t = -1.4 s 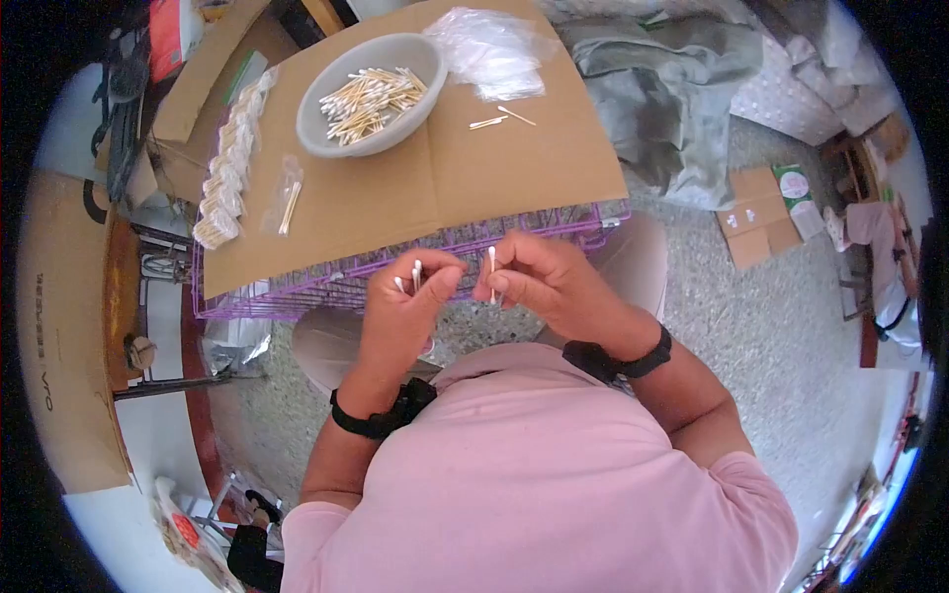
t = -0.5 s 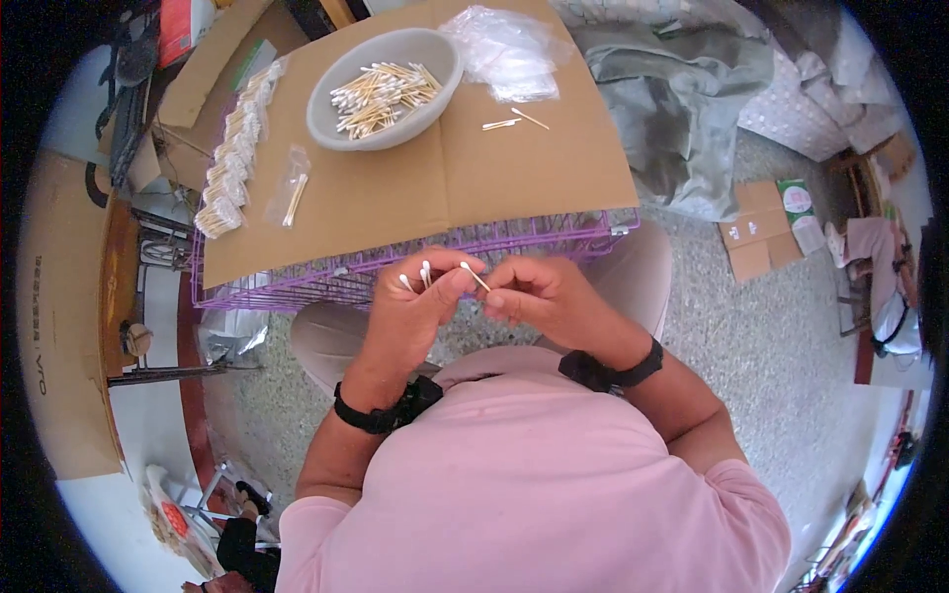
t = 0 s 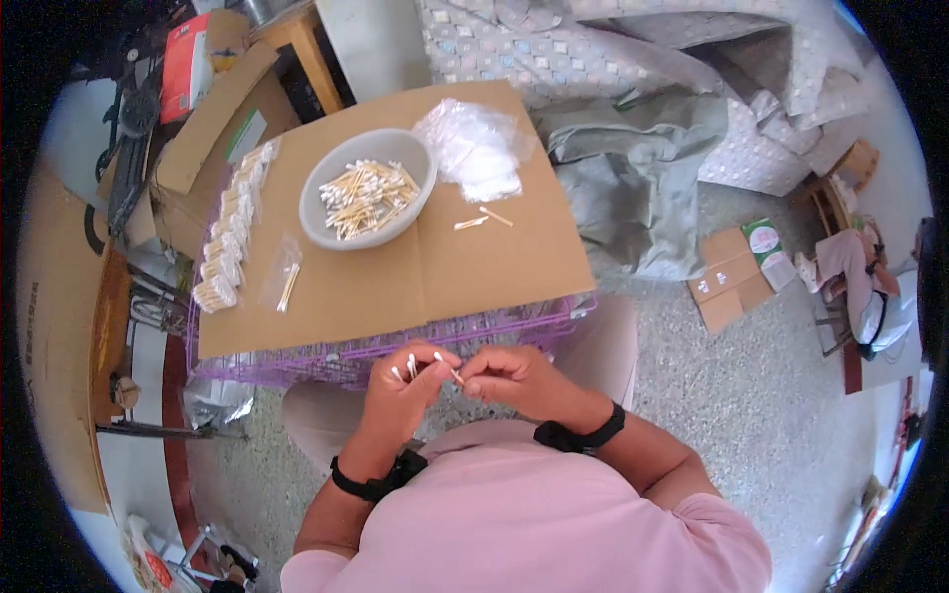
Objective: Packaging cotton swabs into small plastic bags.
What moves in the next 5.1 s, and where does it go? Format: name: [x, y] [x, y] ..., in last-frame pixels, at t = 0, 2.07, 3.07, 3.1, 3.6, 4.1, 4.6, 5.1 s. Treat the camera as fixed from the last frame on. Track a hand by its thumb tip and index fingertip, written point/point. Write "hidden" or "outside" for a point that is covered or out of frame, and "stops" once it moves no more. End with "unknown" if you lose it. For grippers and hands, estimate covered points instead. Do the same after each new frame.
bunch of cotton swabs: [406, 369] [337, 263] [333, 253] [334, 252] [327, 258] [335, 241] [255, 228] [287, 169]
wooden cotton swab: hidden hidden [372, 119] [373, 120] [330, 303] [341, 238] [345, 197] [352, 153]
left hand: [445, 366]/[450, 365] [337, 260]/[345, 255] [342, 251]/[353, 248] [342, 251]/[353, 248] [334, 253]/[345, 252] [343, 233]/[358, 234] [296, 224]/[289, 208] [300, 155]/[321, 153]
right hand: [469, 388]/[468, 387] [391, 177]/[372, 171] [389, 141]/[394, 142] [384, 141]/[390, 144] [341, 319]/[344, 322] [347, 234]/[354, 247] [339, 228]/[341, 236] [388, 157]/[397, 152]

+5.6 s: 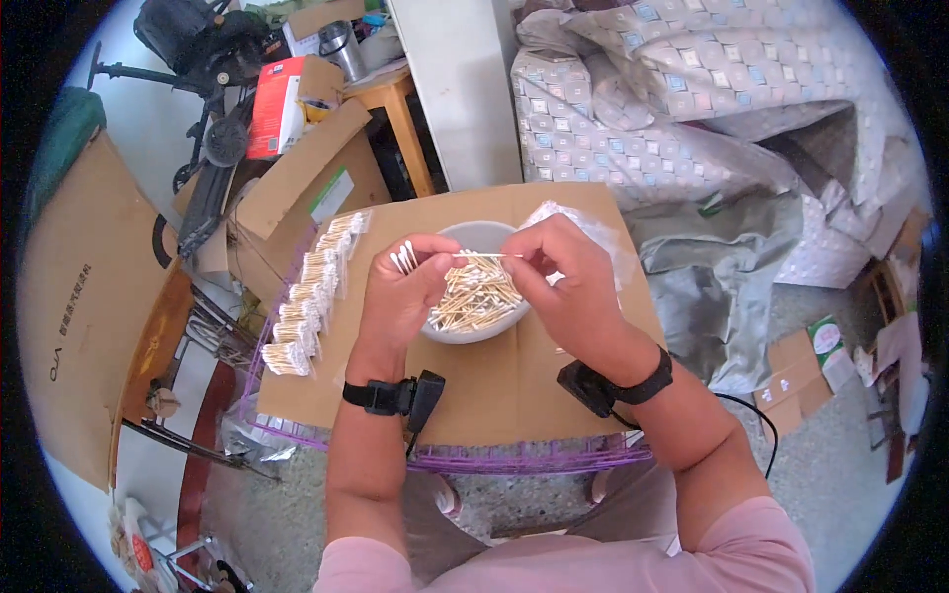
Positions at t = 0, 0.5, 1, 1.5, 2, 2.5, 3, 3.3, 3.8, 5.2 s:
bunch of cotton swabs: [405, 261] [412, 272] [415, 270] [413, 270] [439, 280] [406, 266] [401, 266] [414, 272] [426, 274] [423, 274]
wooden cotton swab: [485, 255] [486, 260] [489, 259] [466, 262] [485, 270] [476, 254] [473, 254] [465, 267] [487, 266] [463, 263]
left hand: [443, 254]/[448, 247] [462, 269]/[455, 265] [459, 268]/[460, 258] [459, 263]/[456, 260] [480, 283]/[483, 278] [448, 259]/[449, 248] [441, 255]/[445, 245] [451, 262]/[457, 257] [475, 276]/[478, 267] [456, 264]/[459, 261]
right hand: [511, 262]/[518, 258] [506, 264]/[506, 258] [504, 266]/[507, 257] [500, 272]/[499, 266] [495, 275]/[493, 263] [505, 260]/[507, 253] [505, 263]/[506, 255] [488, 287]/[490, 282] [500, 272]/[502, 268] [495, 276]/[498, 269]

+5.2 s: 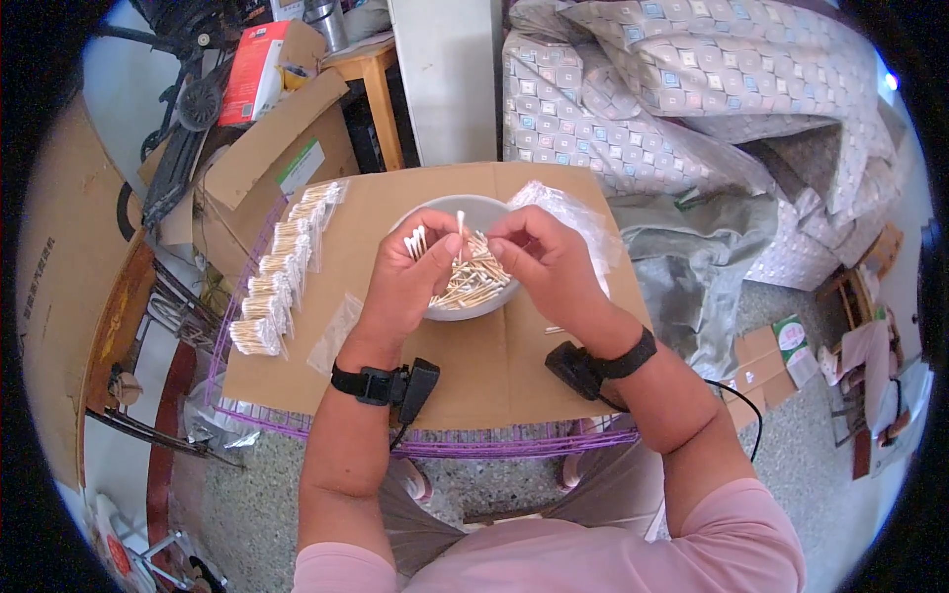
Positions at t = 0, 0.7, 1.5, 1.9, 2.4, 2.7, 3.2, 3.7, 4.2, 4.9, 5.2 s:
bunch of cotton swabs: [417, 245] [396, 236] [430, 248] [447, 248] [457, 264] [447, 245] [371, 214] [374, 213] [379, 210] [410, 228] [405, 229]
wooden cotton swab: [461, 234] [483, 224] [501, 231] [485, 251] [478, 259] hidden hidden hidden hidden hidden hidden
left hand: [454, 236]/[456, 233] [441, 229]/[441, 218] [470, 246]/[467, 244] [469, 245]/[488, 268] [476, 263]/[488, 289] [471, 248]/[484, 267] [384, 199]/[411, 191] [387, 198]/[413, 189] [393, 197]/[417, 191] [443, 223]/[455, 220] [441, 223]/[443, 217]
right hand: [491, 250]/[494, 244] [508, 233]/[514, 229] [517, 225]/[518, 223] [510, 238]/[506, 229] [490, 264]/[483, 246] [491, 255]/[481, 234] [489, 261]/[483, 250] [467, 263]/[467, 254] [478, 240]/[486, 240] [483, 247]/[483, 246] [491, 243]/[489, 240]

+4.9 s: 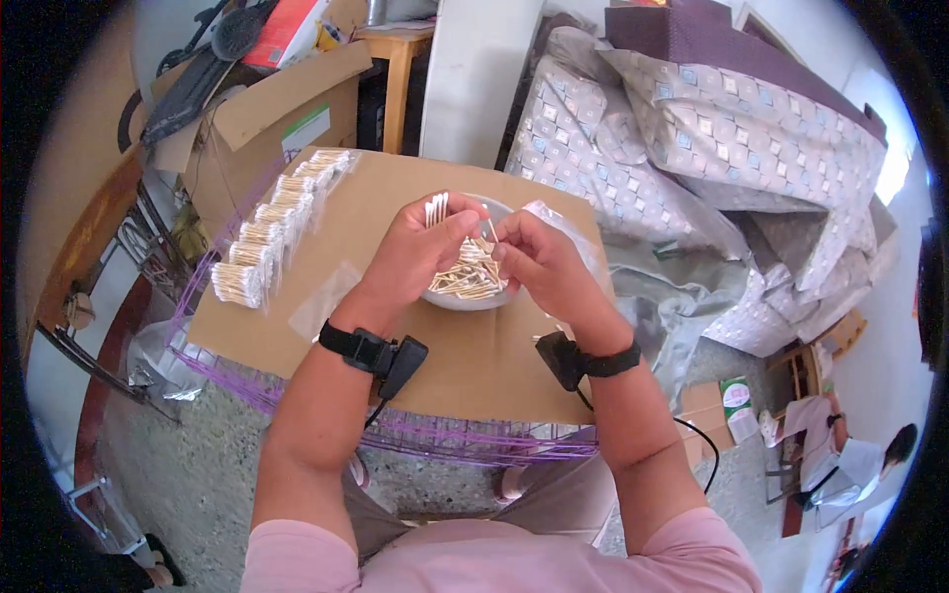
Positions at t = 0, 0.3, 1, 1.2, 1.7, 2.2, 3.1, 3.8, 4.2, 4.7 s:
bunch of cotton swabs: [436, 212] [430, 212] [419, 209] [414, 209] [420, 212] [422, 209] [441, 226] [420, 209] stops
wooden cotton swab: [494, 234] [492, 234] [494, 214] [487, 217] [496, 219] [485, 223] [494, 235] [493, 212] [494, 215] [486, 214]
left hand: [470, 216]/[479, 216] [466, 215]/[468, 211] [459, 210]/[459, 208] [456, 211]/[458, 202] [464, 221]/[465, 215] [463, 214]/[463, 212] [478, 234]/[482, 238] [458, 211]/[465, 203] stops
right hand: [499, 247]/[498, 247] [505, 246]/[504, 243] [521, 225]/[525, 216] [511, 230]/[515, 226] [517, 227]/[522, 223] [510, 234]/[514, 232] [505, 238]/[507, 230] [527, 218]/[529, 218] [523, 223]/[526, 218] [518, 228]/[521, 221]

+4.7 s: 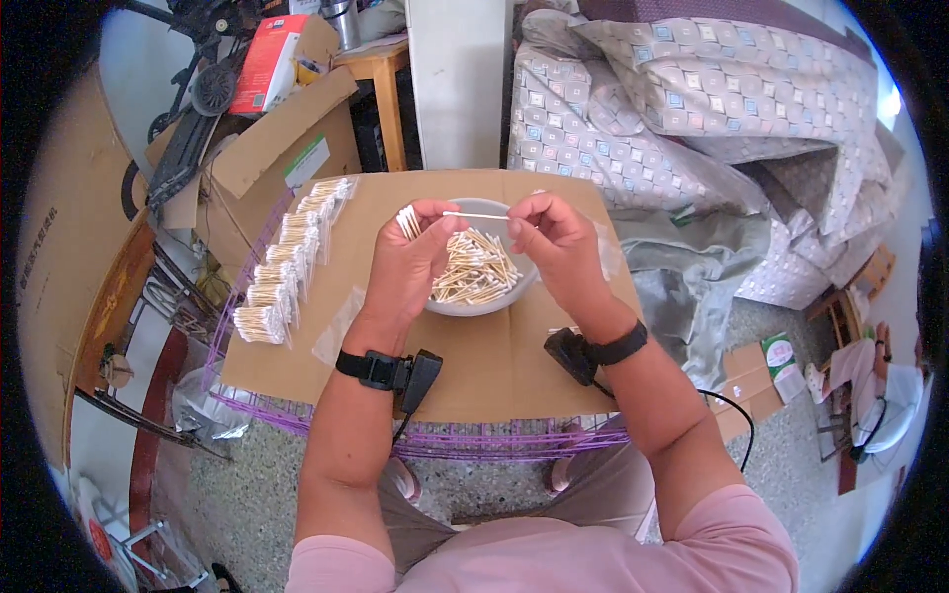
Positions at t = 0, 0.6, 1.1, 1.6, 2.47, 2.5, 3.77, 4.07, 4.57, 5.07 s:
bunch of cotton swabs: [409, 224] [408, 224] [411, 225] [409, 223] [429, 232] [424, 230] [411, 224] stops
wooden cotton swab: [477, 216] [487, 216] [485, 218] [468, 222] [491, 230] [491, 227] [485, 218] [481, 218] [470, 221] [481, 216]
left hand: [450, 217]/[452, 212] [448, 217]/[453, 212] [449, 218]/[454, 215] [451, 218]/[453, 213] [468, 235]/[474, 234] [463, 231]/[470, 230] [450, 218]/[453, 213] [447, 215]/[452, 210] [445, 215]/[456, 212] [452, 221]/[461, 214]
right hand: [512, 224]/[514, 218] [513, 221]/[515, 216] [513, 223]/[515, 217] [495, 241]/[498, 237] [504, 234]/[503, 225] [508, 229]/[507, 223] [512, 222]/[514, 217] [510, 227]/[511, 221] [497, 241]/[499, 236] [512, 222]/[512, 218]

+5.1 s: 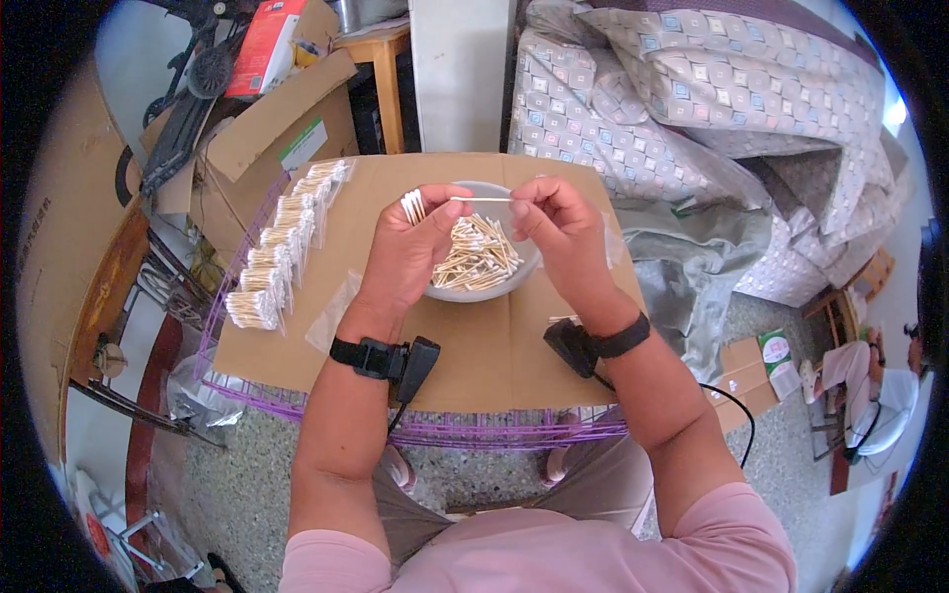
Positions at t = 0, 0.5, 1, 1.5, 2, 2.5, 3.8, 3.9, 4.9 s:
bunch of cotton swabs: [414, 208] [408, 207] [434, 218] [422, 213] [410, 208] [412, 199] [393, 187] [396, 185] [444, 211]
wooden cotton swab: [483, 199] [475, 204] [487, 228] [495, 208] [468, 208] [441, 200] hidden hidden hidden
left hand: [453, 204]/[463, 197] [450, 201]/[460, 195] [479, 227]/[474, 221] [466, 214]/[469, 210] [443, 197]/[463, 195] [433, 188]/[457, 214] [409, 178]/[424, 168] [413, 177]/[426, 166] [482, 216]/[482, 217]
right hand: [515, 206]/[516, 202] [508, 216]/[508, 211] [496, 229]/[494, 219] [513, 209]/[514, 207] [498, 224]/[500, 222] [494, 232]/[495, 230] [482, 248]/[484, 244] [485, 235]/[486, 235] [518, 219]/[522, 214]

